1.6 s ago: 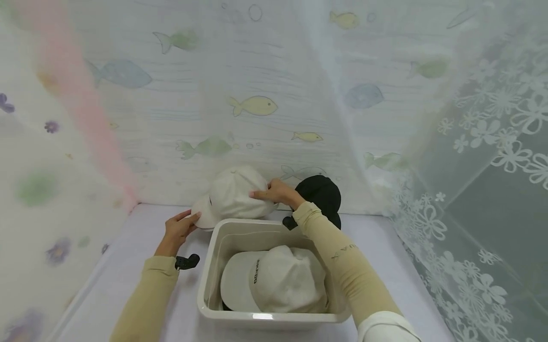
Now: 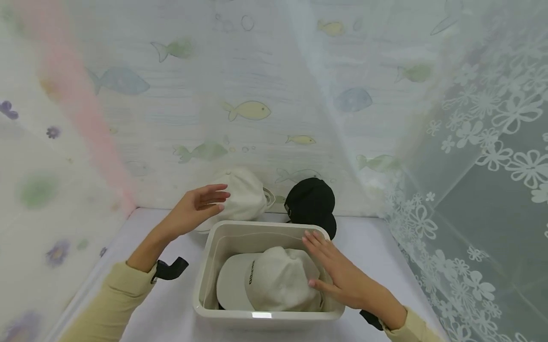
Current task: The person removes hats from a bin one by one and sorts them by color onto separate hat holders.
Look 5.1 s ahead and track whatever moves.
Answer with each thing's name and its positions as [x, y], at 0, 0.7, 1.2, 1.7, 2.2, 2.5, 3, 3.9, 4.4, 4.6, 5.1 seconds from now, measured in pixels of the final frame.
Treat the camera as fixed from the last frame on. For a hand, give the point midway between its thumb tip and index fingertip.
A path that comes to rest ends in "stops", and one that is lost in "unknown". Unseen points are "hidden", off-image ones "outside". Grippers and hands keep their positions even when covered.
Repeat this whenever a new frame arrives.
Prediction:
white baseball cap with black lettering: [271, 280] [271, 280] [271, 280] [271, 280] [274, 283] [272, 284] [271, 283] [269, 271] [263, 241] [260, 218] [233, 170]
left hand: [224, 197] [264, 231] [277, 249] [285, 257] [286, 261] [283, 267] [280, 267] [268, 250] [255, 211] [251, 188] [217, 144]
right hand: [304, 259] [311, 281] [314, 284] stops

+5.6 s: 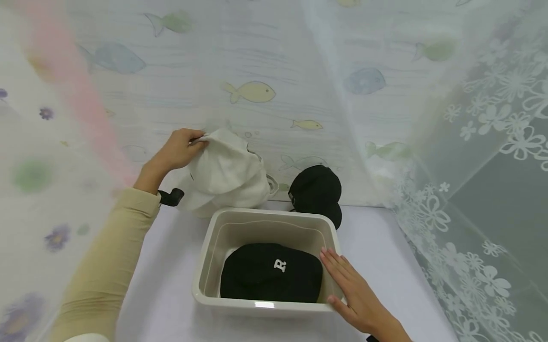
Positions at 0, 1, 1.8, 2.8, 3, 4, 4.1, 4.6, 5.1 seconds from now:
white baseball cap with black lettering: [223, 169] [237, 177] [236, 179] [231, 181] stops
left hand: [206, 140] [237, 153] [234, 156] [190, 182] [186, 187] [185, 199] [188, 199] [187, 195] [186, 187]
right hand: [321, 274] [321, 274] [320, 275] [306, 249] [295, 230] [261, 169] [260, 169] [257, 166] [262, 164]

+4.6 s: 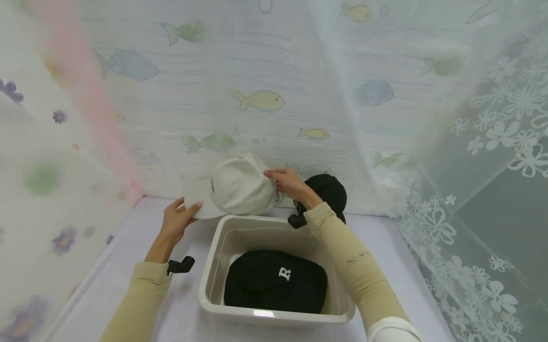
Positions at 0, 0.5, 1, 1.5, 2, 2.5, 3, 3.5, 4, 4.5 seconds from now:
right hand: [264, 172] [269, 170] [262, 184] [262, 179] [261, 182] [264, 181] [264, 183] [261, 182] [265, 183] [268, 183]

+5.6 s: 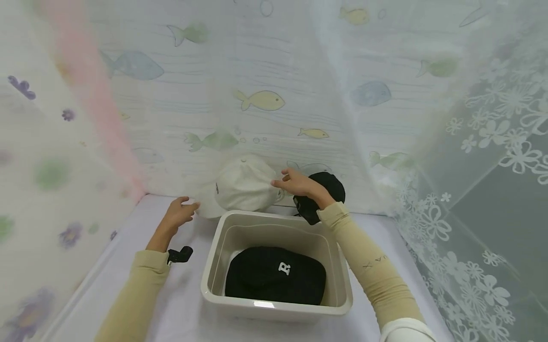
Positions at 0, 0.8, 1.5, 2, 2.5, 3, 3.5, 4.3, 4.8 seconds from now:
black baseball cap with white R: [276, 276] [276, 276] [276, 276] [276, 276] [276, 276] [274, 279] [276, 276] [271, 266] [272, 257]
left hand: [191, 201] [229, 199] [226, 248] [221, 254] stops
right hand: [274, 178] [294, 229] [277, 249] [257, 252] [244, 259] [245, 262] [249, 262] [269, 258] [283, 242]

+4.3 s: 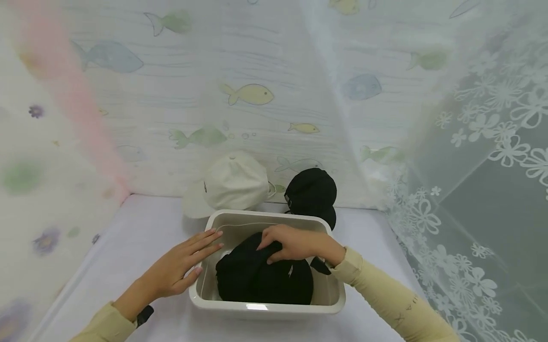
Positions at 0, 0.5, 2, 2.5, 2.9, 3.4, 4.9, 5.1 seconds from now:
black baseball cap with white R: [261, 267] [262, 259] [325, 196] [327, 184] [320, 187] [318, 193] stops
right hand: [260, 258] [274, 241] [343, 167] [341, 158] [328, 162] [319, 166] [320, 174] [321, 174]

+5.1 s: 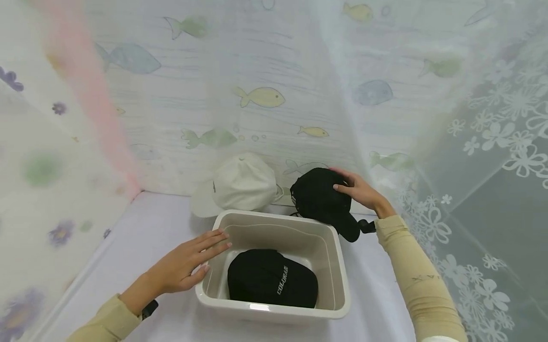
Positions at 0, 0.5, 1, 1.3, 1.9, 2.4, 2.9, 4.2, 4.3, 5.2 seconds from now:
left hand: [219, 254] [221, 254] [248, 227] [271, 199] [290, 174] [292, 175] [296, 178] [298, 175] [296, 177] [294, 184]
right hand: [329, 178] [337, 179] [348, 188] [350, 205] [350, 222] [347, 226] [347, 226] [355, 207] [353, 206] [349, 211]

